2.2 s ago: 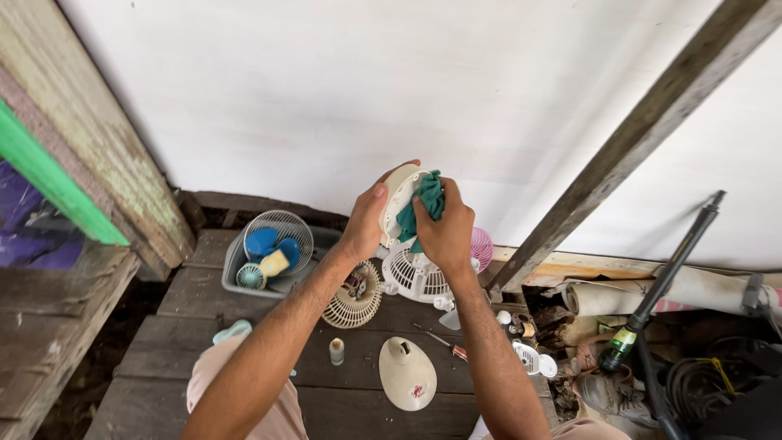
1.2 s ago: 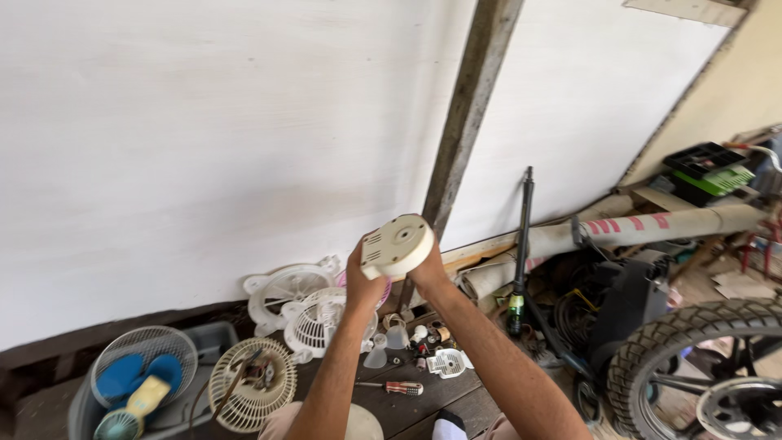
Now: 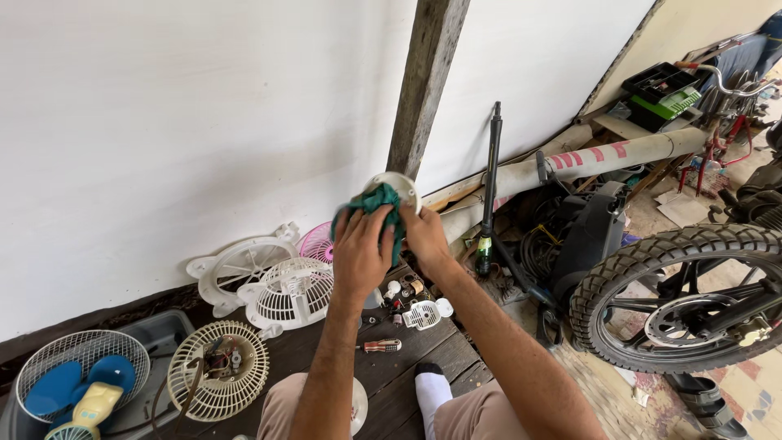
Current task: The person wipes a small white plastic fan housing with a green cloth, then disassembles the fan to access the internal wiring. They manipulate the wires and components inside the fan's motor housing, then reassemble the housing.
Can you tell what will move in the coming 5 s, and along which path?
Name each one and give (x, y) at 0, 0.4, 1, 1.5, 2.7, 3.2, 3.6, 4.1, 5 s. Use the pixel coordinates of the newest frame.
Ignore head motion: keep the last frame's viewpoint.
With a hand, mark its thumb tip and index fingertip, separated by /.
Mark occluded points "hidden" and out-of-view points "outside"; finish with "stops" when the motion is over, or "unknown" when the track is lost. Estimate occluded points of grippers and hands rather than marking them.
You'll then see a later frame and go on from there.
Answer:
white plastic motor cover: (391, 198) (397, 208) (384, 205) (403, 208) (387, 201) (386, 203) (384, 220) (392, 217) (389, 207)
green cloth: (371, 208) (389, 225) (376, 222) (404, 239) (377, 214) (383, 221) (382, 236) (360, 214) (363, 222)
left hand: (391, 226)/(387, 207) (406, 249)/(399, 237) (402, 244)/(393, 231) (416, 259)/(411, 244) (403, 241)/(401, 217) (408, 248)/(404, 226) (409, 247)/(398, 236) (366, 231)/(374, 209) (389, 231)/(372, 207)
right hand: (403, 198)/(393, 215) (406, 198)/(413, 227) (388, 209)/(406, 214) (412, 198)/(423, 219) (412, 209)/(400, 192) (413, 203)/(394, 212) (398, 211)/(392, 226) (418, 199)/(398, 215) (404, 200)/(400, 208)

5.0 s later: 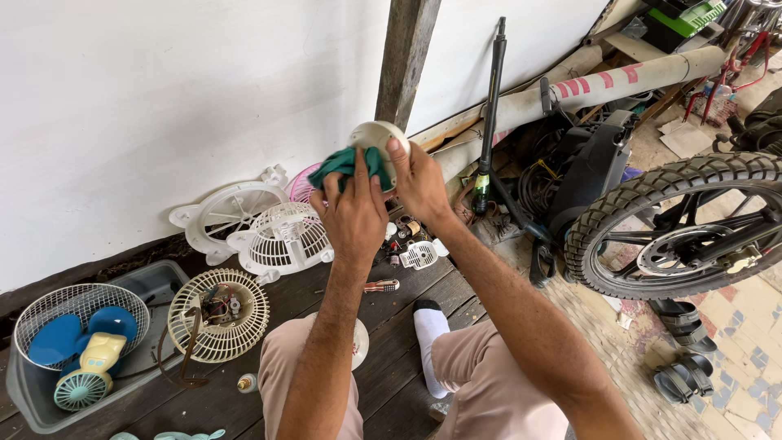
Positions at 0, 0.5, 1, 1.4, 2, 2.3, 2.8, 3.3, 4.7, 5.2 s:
white plastic motor cover: (378, 150) (392, 149) (393, 155) (402, 166) (396, 225) (396, 257) (360, 287) (346, 295) (165, 314) (156, 315)
green cloth: (349, 167) (380, 176) (379, 184) (339, 196) (347, 261) (355, 327) (352, 366) (338, 380) (339, 389) (339, 389)
cream fan grille with motor and wiring: (219, 314) (219, 314) (219, 314) (219, 314) (219, 314) (219, 314) (219, 314) (219, 314) (219, 314) (219, 331)
left hand: (379, 177)/(359, 151) (406, 206)/(404, 178) (400, 207)/(404, 184) (329, 180)/(337, 181) (354, 254)/(350, 260) (360, 328)/(357, 325) (360, 382)/(357, 373) (346, 375)/(338, 374) (169, 324)/(176, 310) (153, 327)/(170, 314)
right hand: (394, 142)/(391, 152) (417, 130)/(404, 154) (420, 139)/(407, 159) (434, 140)/(412, 167) (404, 206)/(402, 211) (395, 241)/(411, 245) (364, 277)/(369, 276) (352, 286)/(353, 286) (250, 304)/(258, 292) (268, 306)/(260, 299)

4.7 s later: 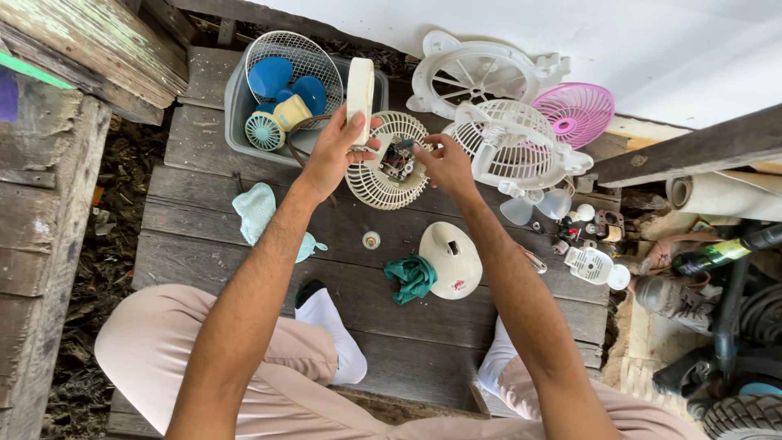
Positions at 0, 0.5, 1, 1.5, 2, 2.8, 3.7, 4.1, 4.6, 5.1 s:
white plastic motor cover: (359, 101) (352, 96) (336, 55) outside outside (473, 109) (483, 174) (450, 173) (472, 210) (463, 212)
cream fan grille with motor and wiring: (389, 161) (386, 159) (385, 152) (419, 171) (538, 358) (505, 427) outside outside outside outside
left hand: (360, 118)/(366, 104) (347, 107)/(359, 102) (328, 71)/(343, 64) outside outside (411, 132)/(507, 121) (460, 207)/(431, 118) (429, 214)/(410, 140) (450, 249)/(457, 201) (452, 256)/(441, 204)
right hand: (416, 151)/(427, 143) (421, 161)/(418, 148) (418, 126)/(416, 135) (502, 44)/(490, 75) (586, 122)/(568, 158) (524, 259)/(524, 285) (487, 300)/(476, 242) (505, 290)/(499, 261) (512, 303)/(513, 283) (492, 299)/(485, 246)

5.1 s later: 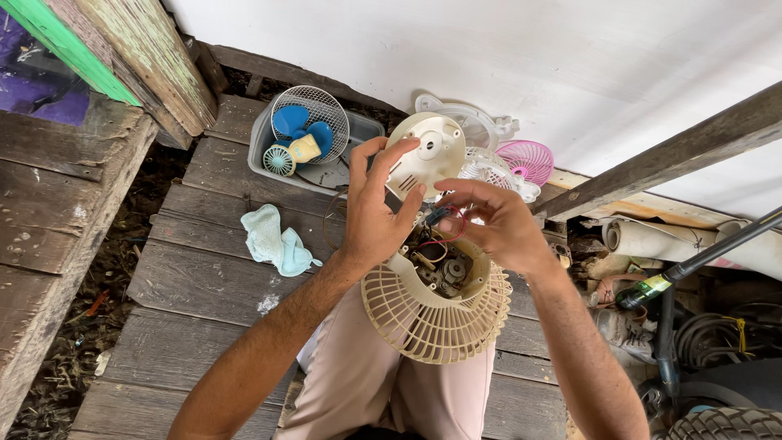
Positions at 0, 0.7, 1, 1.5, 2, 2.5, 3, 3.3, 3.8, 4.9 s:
white plastic motor cover: (425, 154) (407, 160) (411, 167) (419, 175) (416, 174) (408, 165) (404, 163) (402, 158) (399, 156) hidden
left hand: (420, 189)/(413, 143) (399, 198)/(402, 144) (415, 216)/(416, 163) (418, 220)/(428, 165) (414, 217)/(420, 163) (405, 211)/(406, 153) (407, 212)/(397, 149) (410, 211)/(395, 148) (396, 197)/(395, 150) (385, 220)/(362, 219)
right hand: (446, 228)/(441, 195) (441, 219)/(438, 201) (450, 218)/(445, 207) (451, 220)/(447, 205) (463, 222)/(451, 201) (413, 251)/(419, 239) (414, 250)/(417, 238) (414, 243)/(416, 231) (437, 227)/(434, 216) (421, 261)/(423, 245)

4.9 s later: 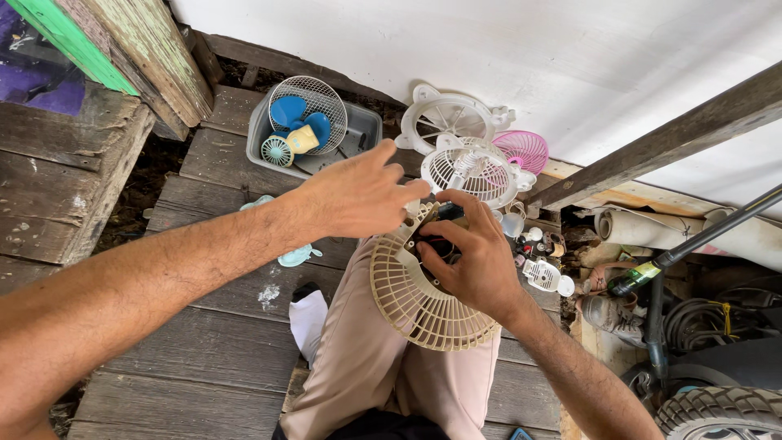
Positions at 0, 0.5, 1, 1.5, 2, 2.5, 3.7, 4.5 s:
white plastic motor cover: hidden (378, 181) (423, 178) (445, 156) (442, 181) (442, 172) (443, 187) (438, 176)
left hand: (388, 208)/(366, 208) (387, 214)/(381, 205) (385, 197)/(392, 179) (426, 187)/(428, 151) (427, 182)/(430, 159) (421, 177)/(425, 158) (416, 200)/(425, 168) (416, 186)/(415, 164)
right hand: (425, 249)/(427, 233) (427, 249)/(434, 225) (463, 225)/(470, 210) (460, 220)/(472, 201) (462, 218)/(473, 199) (458, 220)/(463, 201) (452, 248)/(418, 226) (449, 227)/(446, 208)

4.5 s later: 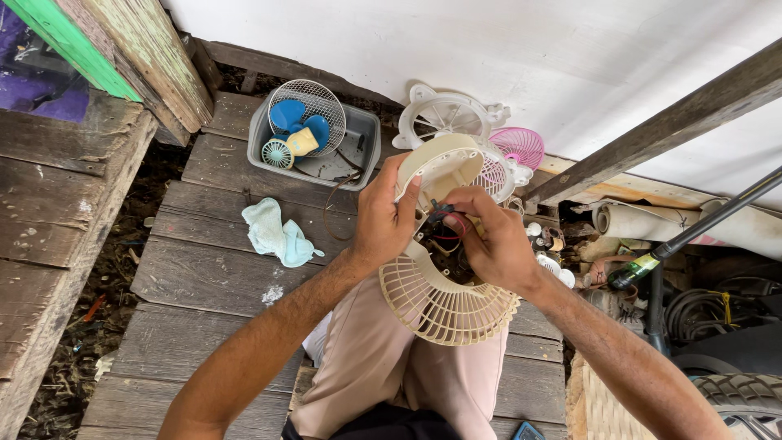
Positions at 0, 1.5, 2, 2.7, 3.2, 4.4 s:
white plastic motor cover: (440, 169) (450, 162) (437, 166) (443, 175) hidden (470, 143)
cream fan grille with motor and wiring: (447, 274) (451, 269) (446, 265) (445, 264) (445, 263) (446, 255)
left hand: (419, 179)/(417, 157) (431, 173)/(429, 151) (423, 164)/(442, 124) (441, 179)/(450, 148) (456, 192)/(456, 175) (452, 157)/(445, 157)
right hand: (451, 218)/(448, 200) (453, 209)/(450, 187) (459, 218)/(442, 192) (450, 203)/(454, 183) (464, 203)/(455, 188) (463, 183)/(465, 161)

